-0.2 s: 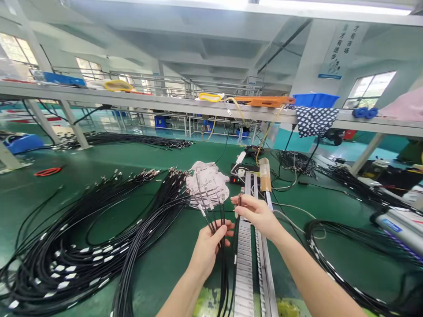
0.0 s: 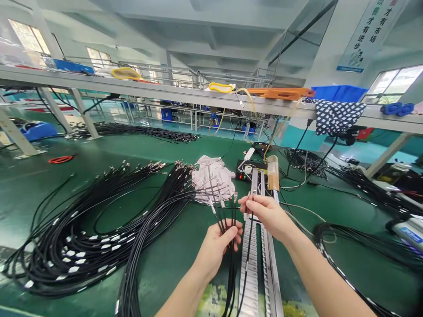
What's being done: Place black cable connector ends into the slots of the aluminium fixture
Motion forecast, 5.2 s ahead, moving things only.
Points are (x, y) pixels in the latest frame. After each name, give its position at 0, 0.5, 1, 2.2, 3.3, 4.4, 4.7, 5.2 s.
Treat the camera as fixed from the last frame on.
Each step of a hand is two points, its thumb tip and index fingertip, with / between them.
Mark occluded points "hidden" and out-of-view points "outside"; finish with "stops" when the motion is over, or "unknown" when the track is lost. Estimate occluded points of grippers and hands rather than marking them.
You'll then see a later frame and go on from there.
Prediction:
bunch of black cables with connectors: (231, 269) (232, 260) (256, 280) (292, 289) (282, 286) (302, 300) (309, 300) (297, 298)
left hand: (239, 226)/(240, 225) (234, 207)/(236, 205) (268, 222)/(267, 238) (249, 217)/(251, 225) (269, 155)/(271, 163) (292, 231)/(294, 228) (314, 196)/(302, 204) (319, 205)/(308, 215)
right hand: (247, 202)/(240, 201) (274, 185)/(272, 192) (281, 187)/(276, 200) (281, 199)/(282, 206) (278, 157)/(264, 160) (303, 179)/(282, 183) (307, 184)/(281, 181) (319, 188)/(293, 187)

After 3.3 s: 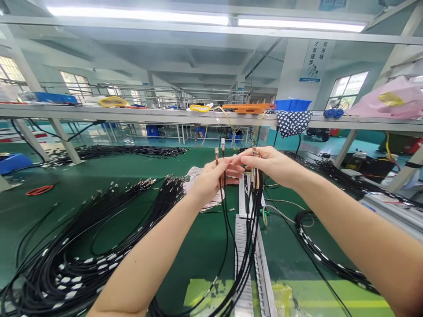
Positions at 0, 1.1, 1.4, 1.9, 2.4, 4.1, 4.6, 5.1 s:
bunch of black cables with connectors: (249, 247) (266, 256) (270, 254) (266, 259) (270, 259) (270, 236) (230, 206) (274, 241)
left hand: (233, 159)/(240, 164) (258, 211)/(262, 210) (268, 183)/(266, 192) (275, 190)/(273, 199) (293, 199)/(293, 207) (269, 182)/(274, 176) unknown
right hand: (239, 160)/(232, 163) (259, 172)/(249, 178) (261, 175)/(249, 177) (274, 177)/(261, 181) (280, 168)/(266, 159) unknown

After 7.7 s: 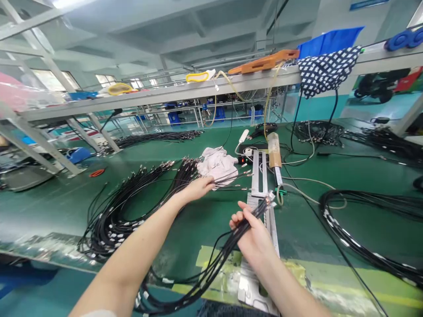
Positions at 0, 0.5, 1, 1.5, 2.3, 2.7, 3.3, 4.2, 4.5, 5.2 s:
bunch of black cables with connectors: (192, 291) (203, 307) (202, 313) (148, 288) (188, 270) (217, 175) (210, 163) (221, 166) (223, 175) (210, 229)
left hand: (213, 184)/(211, 186) (199, 190)/(201, 185) (199, 184)/(202, 176) (173, 139)/(182, 142) (224, 165)/(229, 168) (227, 168)/(231, 171) (219, 163)/(223, 167) (232, 167)/(232, 175) (237, 174)/(234, 183) (229, 225)/(226, 223)
right hand: (244, 207)/(242, 203) (251, 227)/(249, 225) unknown

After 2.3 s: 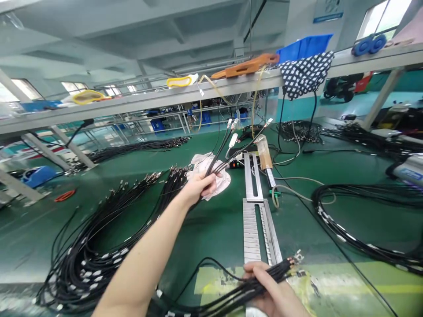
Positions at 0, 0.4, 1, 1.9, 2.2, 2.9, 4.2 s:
bunch of black cables with connectors: (185, 304) (208, 185) (200, 173) (212, 176) (215, 185) (207, 244) (221, 243)
left hand: (216, 175)/(221, 177) (219, 177)/(224, 179) (210, 173)/(215, 176) (224, 176)/(225, 184) (230, 184)/(228, 193) (227, 237)/(224, 235) (232, 202)/(231, 209)

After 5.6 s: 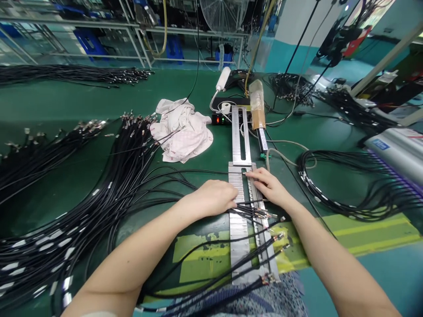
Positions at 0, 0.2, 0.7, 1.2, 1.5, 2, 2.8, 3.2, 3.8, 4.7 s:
single black cable with connector: hidden hidden hidden hidden hidden hidden hidden hidden (228, 191) (220, 179)
left hand: (234, 199)/(229, 198) (236, 204)/(235, 204) (238, 200)/(234, 201) (222, 176)/(222, 177) (216, 170)/(219, 171) (218, 172)/(218, 178) (217, 177)/(232, 177) (229, 188)/(231, 187) (230, 190)/(228, 195) (211, 178)/(210, 183)
right hand: (255, 180)/(244, 176) (261, 178)/(251, 174) (264, 176)/(256, 174) (269, 174)/(262, 172) (271, 173)/(262, 172) (267, 177)/(257, 176) (245, 182)/(240, 176) (248, 181)/(242, 176) (261, 176)/(254, 171) (262, 176)/(254, 171)

